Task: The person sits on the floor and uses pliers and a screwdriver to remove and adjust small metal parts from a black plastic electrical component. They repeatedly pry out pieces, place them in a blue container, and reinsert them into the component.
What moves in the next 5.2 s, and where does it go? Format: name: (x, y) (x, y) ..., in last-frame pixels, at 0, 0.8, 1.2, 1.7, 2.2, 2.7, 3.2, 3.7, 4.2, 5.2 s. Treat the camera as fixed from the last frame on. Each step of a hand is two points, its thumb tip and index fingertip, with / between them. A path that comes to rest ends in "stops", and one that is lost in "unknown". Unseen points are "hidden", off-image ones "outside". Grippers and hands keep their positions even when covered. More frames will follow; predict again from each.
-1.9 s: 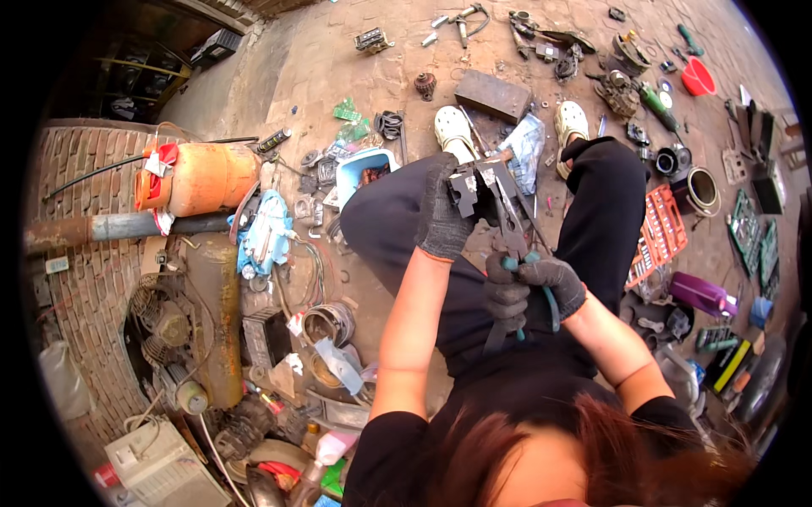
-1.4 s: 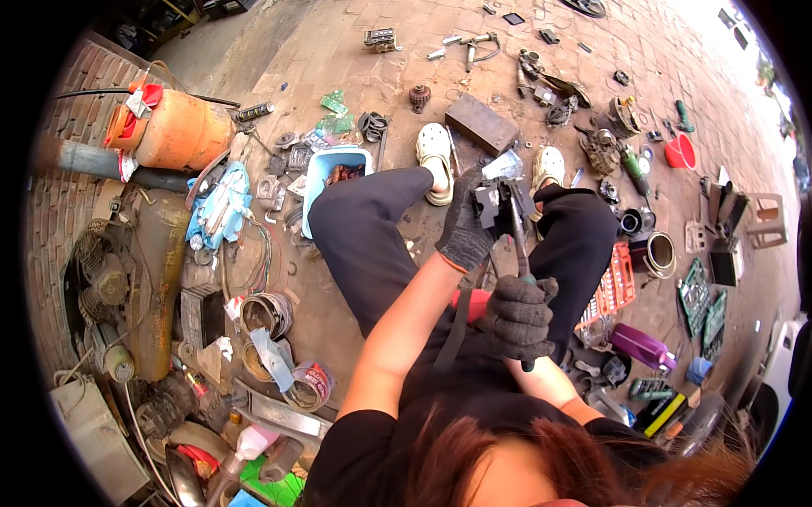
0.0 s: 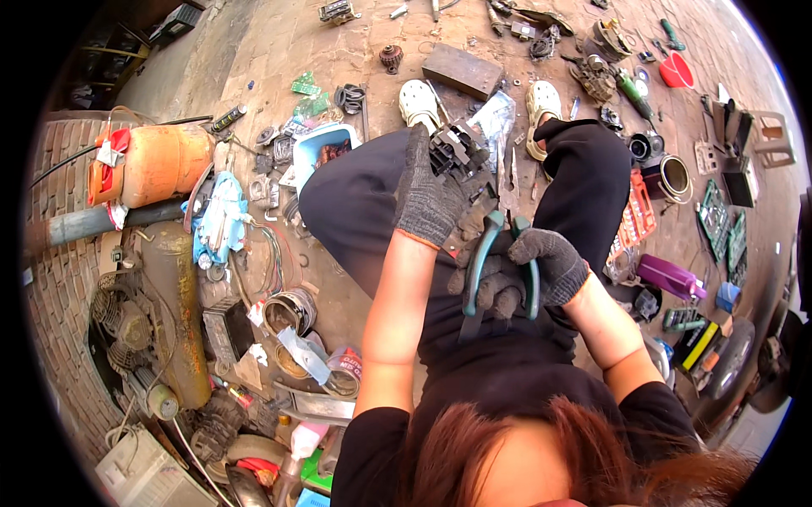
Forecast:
black plastic electrical component: (457, 151) (445, 158) (433, 160) (451, 183) (457, 167) (425, 162) (420, 165) (450, 186) (448, 194) (369, 130)
teal-handled long-nose pliers: (507, 213) (485, 220) (470, 216) (485, 205) (484, 186) (515, 200) (511, 215) (496, 221) (509, 230) (518, 199)
left hand: (418, 130)/(458, 129) (408, 134)/(444, 137) (405, 149)/(427, 139) (446, 167)/(449, 148) (474, 167)/(451, 153) (397, 142)/(445, 138) (399, 144)/(457, 142) (411, 157)/(451, 145) (444, 180)/(458, 160) (331, 120)/(383, 104)
right hand: (522, 250)/(465, 255) (485, 254)/(468, 266) (472, 247)/(462, 262) (484, 230)/(465, 219) (485, 212)/(504, 181) (520, 225)/(492, 226) (523, 255)/(484, 236) (501, 262)/(484, 237) (515, 263)/(510, 223) (510, 231)/(513, 204)

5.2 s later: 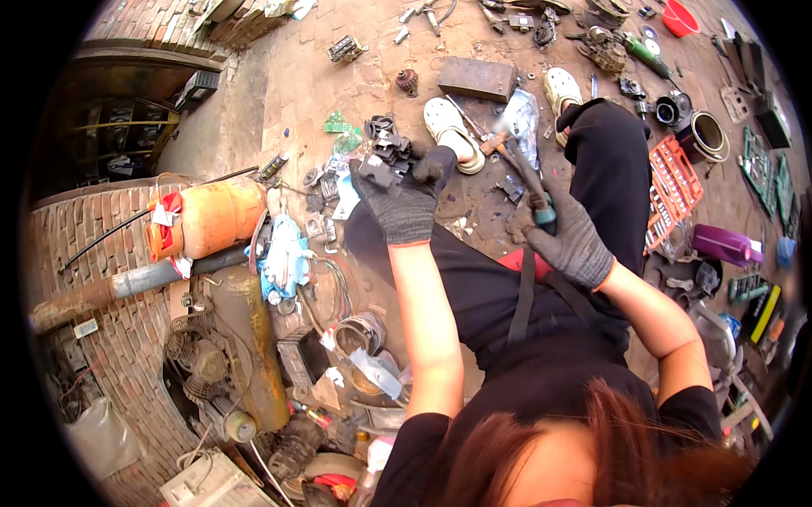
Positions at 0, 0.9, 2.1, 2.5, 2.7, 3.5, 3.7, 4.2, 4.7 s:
black plastic electrical component: (387, 162) (444, 176) (471, 213) (425, 187) (443, 185) (483, 178) (480, 178) (487, 188) (474, 162)
teal-handled long-nose pliers: (538, 198) (535, 242) (537, 276) (626, 200) (569, 219) (544, 238) (542, 238) (543, 236) (532, 237)
small metal contact strip: hidden hidden (492, 206) (602, 90) hidden hidden hidden hidden hidden
left hand: (352, 160)/(394, 137) (461, 196)/(441, 153) (476, 220)/(480, 182) (447, 197)/(424, 157) (456, 197)/(440, 152) (505, 202)/(480, 149) (502, 205)/(486, 158) (489, 199)/(483, 152) (484, 173)/(465, 149)
right hand: (535, 231)/(535, 204) (548, 284)/(523, 252) (550, 311)/(542, 310) (635, 254)/(609, 237) (588, 262)/(547, 243) (559, 293)/(519, 258) (559, 297)/(521, 262) (554, 290)/(512, 259) (542, 286)/(500, 266)

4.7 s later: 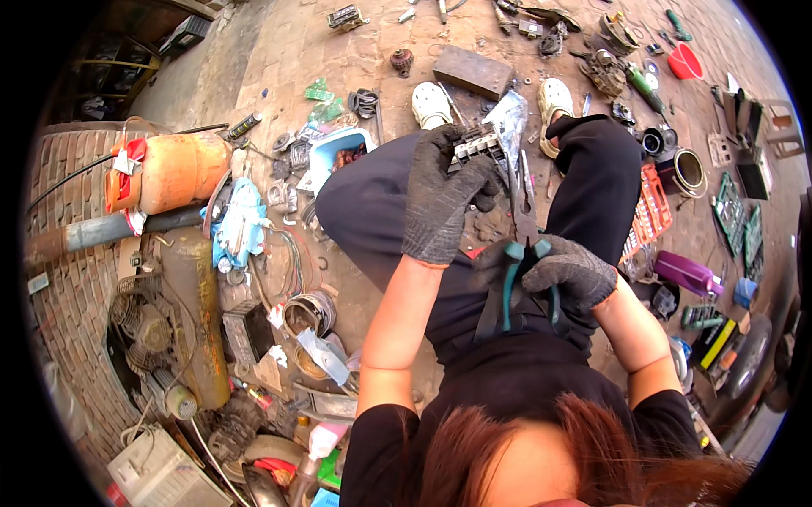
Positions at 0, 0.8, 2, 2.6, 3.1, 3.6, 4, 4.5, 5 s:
black plastic electrical component: (475, 148) (478, 156) (504, 146) (484, 139) (473, 140) (466, 155) (465, 161) (470, 175) (473, 212)
teal-handled long-nose pliers: (525, 233) (526, 230) (536, 233) (530, 216) (529, 223) (521, 240) (517, 245) (517, 249) (547, 268)
left hand: (485, 161)/(466, 134) (488, 179)/(462, 137) (474, 133)/(498, 121) (455, 129)/(484, 116) (480, 156)/(465, 119) (461, 160)/(464, 130) (457, 161)/(470, 130) (448, 146)/(480, 149) (486, 194)/(499, 183)
right hand: (531, 283)/(487, 258) (527, 252)/(498, 251) (561, 240)/(550, 272) (533, 266)/(487, 234) (536, 281)/(499, 250) (534, 291)/(496, 258) (526, 291)/(499, 267) (509, 286)/(504, 285) (537, 308)/(540, 317)

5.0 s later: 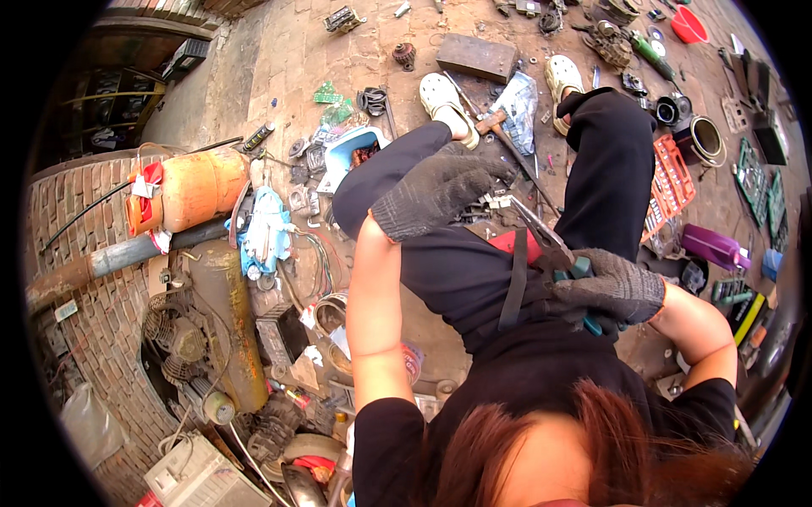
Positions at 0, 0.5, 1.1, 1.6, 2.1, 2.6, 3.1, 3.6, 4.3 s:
black plastic electrical component: (480, 203) (399, 190) (365, 132) (313, 118) (299, 131) (246, 182) (280, 219) (256, 238) (243, 234)
teal-handled long-nose pliers: (558, 253) (650, 209) (553, 144) (546, 177) (540, 170) stops
left hand: (488, 183)/(505, 170) (395, 171)/(431, 162) (305, 123)/(371, 99) (299, 107)/(318, 96) (356, 96)/(363, 93) (437, 88)/(430, 87) (443, 88)/(431, 85) (440, 86)/(427, 83) (441, 93)/(428, 91)
right hand: (553, 295)/(558, 304) (632, 241)/(623, 245) (544, 173)/(544, 166) (547, 188)/(561, 178) (492, 250)/(495, 241) (493, 244)/(495, 242) (500, 104)/(511, 105) (497, 77)/(505, 72) (507, 183)/(505, 179)

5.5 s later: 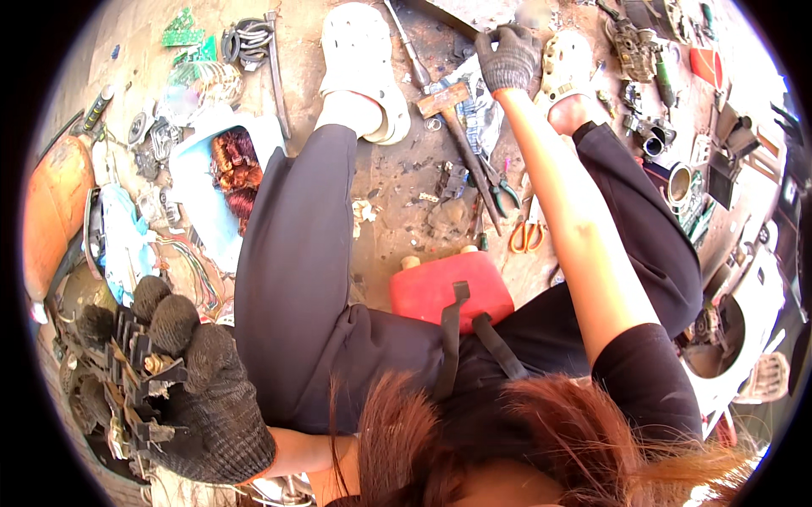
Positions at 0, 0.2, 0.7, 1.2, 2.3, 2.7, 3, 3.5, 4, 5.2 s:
black plastic electrical component: (140, 380) (134, 385) (84, 358) (88, 352) (114, 392) (161, 344) (143, 323) (337, 391) outside (582, 494)
rusty hammer: (463, 142) (463, 142) (463, 142) (473, 160) (478, 150) stops
left hand: (378, 25)/(352, 16) (382, 17)/(356, 8) (383, 46)/(356, 33) (384, 59)/(357, 45) (370, 45)/(344, 35) (274, 93)/(280, 82) (120, 247)/(162, 172) (180, 393)/(328, 316) outside outside/(613, 463)
right hand: (479, 37)/(492, 38) (486, 18)/(500, 18) (526, 152)/(526, 155) (482, 232)/(486, 228) (462, 217)/(469, 212) (481, 29)/(494, 27) (493, 38)/(506, 37) (451, 179)/(458, 146) outside/(591, 499) (587, 485)/(623, 483)

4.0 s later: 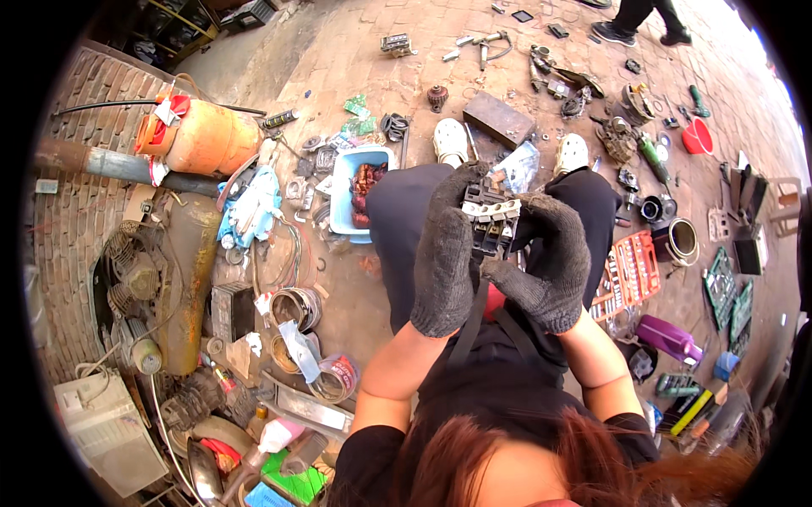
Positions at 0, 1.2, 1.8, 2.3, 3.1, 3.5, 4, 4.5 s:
black plastic electrical component: (490, 221) (528, 235) (535, 249) (531, 281) (527, 263) (525, 239) (489, 183) (506, 181)
small metal terminal piece: hidden hidden hidden (542, 288) (564, 222) hidden hidden hidden
left hand: (450, 209)/(474, 171) (499, 209)/(527, 183) (509, 218)/(538, 216) (518, 243)/(545, 258) (502, 220)/(544, 240) (523, 214)/(528, 202) (464, 163)/(485, 155) (528, 198)/(515, 165)
right hand: (484, 272)/(521, 202) (542, 255)/(555, 207) (535, 283)/(550, 261) (549, 300)/(553, 288) (579, 220)/(570, 236) (563, 213)/(543, 196) (555, 194)/(523, 178) (541, 189)/(520, 174)

